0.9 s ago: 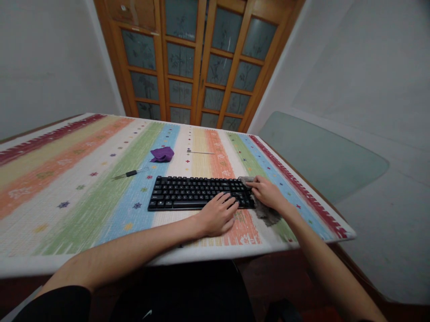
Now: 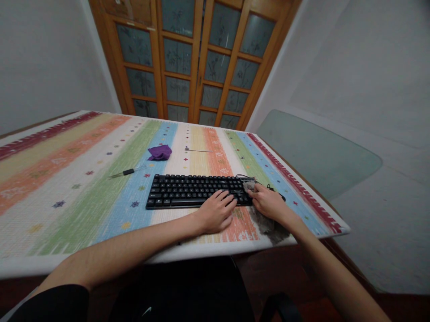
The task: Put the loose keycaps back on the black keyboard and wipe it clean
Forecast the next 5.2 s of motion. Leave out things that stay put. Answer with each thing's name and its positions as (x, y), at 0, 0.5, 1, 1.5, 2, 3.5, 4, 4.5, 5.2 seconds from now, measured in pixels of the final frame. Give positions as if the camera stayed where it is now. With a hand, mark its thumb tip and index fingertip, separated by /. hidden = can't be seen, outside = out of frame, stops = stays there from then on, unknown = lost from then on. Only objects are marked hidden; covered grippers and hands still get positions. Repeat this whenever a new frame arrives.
grey cleaning cloth: (266, 217) (268, 214) (264, 205) (270, 217) (273, 218) (280, 222) (270, 207) (278, 219) (270, 217)
right hand: (252, 196)/(249, 196) (260, 190)/(252, 190) (253, 187)/(247, 187) (254, 191)/(254, 196) (263, 193)/(256, 195) (267, 197)/(260, 198) (260, 184)/(255, 184) (263, 195)/(258, 197) (264, 194)/(255, 186)

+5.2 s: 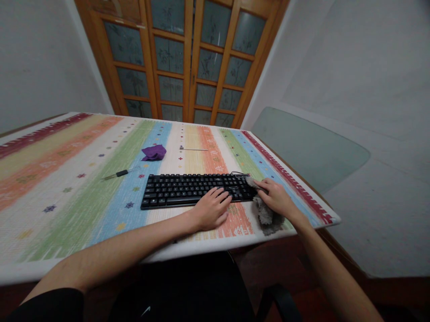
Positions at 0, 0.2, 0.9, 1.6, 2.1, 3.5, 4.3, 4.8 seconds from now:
grey cleaning cloth: (265, 212) (261, 217) (266, 218) (253, 200) (216, 182) (166, 149) (161, 147) (161, 147)
left hand: (228, 214)/(232, 200) (228, 214)/(232, 200) (229, 214)/(232, 200) (229, 213)/(232, 200) (216, 187)/(218, 161) (170, 148)/(169, 144) (153, 171)/(151, 167) (146, 172)/(148, 170)
right hand: (258, 190)/(250, 183) (250, 199)/(240, 195) (260, 199)/(249, 194) (251, 181)/(244, 175) (209, 175)/(212, 171) (242, 170)/(238, 170) (260, 184)/(259, 178) (256, 176)/(255, 172)

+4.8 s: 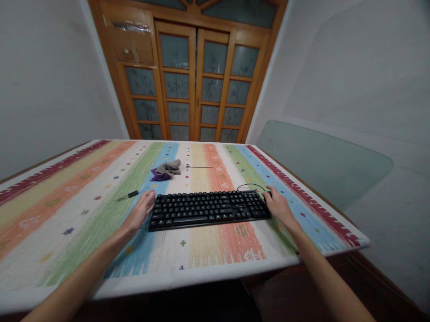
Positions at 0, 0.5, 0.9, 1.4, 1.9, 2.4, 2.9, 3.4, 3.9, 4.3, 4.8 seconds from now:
black keyboard: (210, 208) (210, 208) (214, 205) (239, 190) (260, 187) (267, 186) (266, 186) (268, 187) (272, 190) stops
left hand: (155, 192)/(157, 190) (176, 227)/(162, 197) (180, 219)/(168, 190) (206, 194)/(200, 166) (227, 178)/(230, 155) (233, 176)/(237, 156) (235, 178)/(236, 160) (218, 173)/(224, 163) (189, 184)/(193, 170) (195, 202)/(197, 189) (198, 212)/(199, 199)
right hand: (264, 192)/(263, 187) (249, 197)/(255, 187) (249, 219)/(254, 187) (267, 211)/(278, 189) (281, 210)/(303, 200) (283, 210)/(311, 206) (284, 209)/(312, 205) (295, 202)/(319, 203) (251, 190)/(256, 179) (219, 199)/(217, 186) (212, 210)/(209, 197)

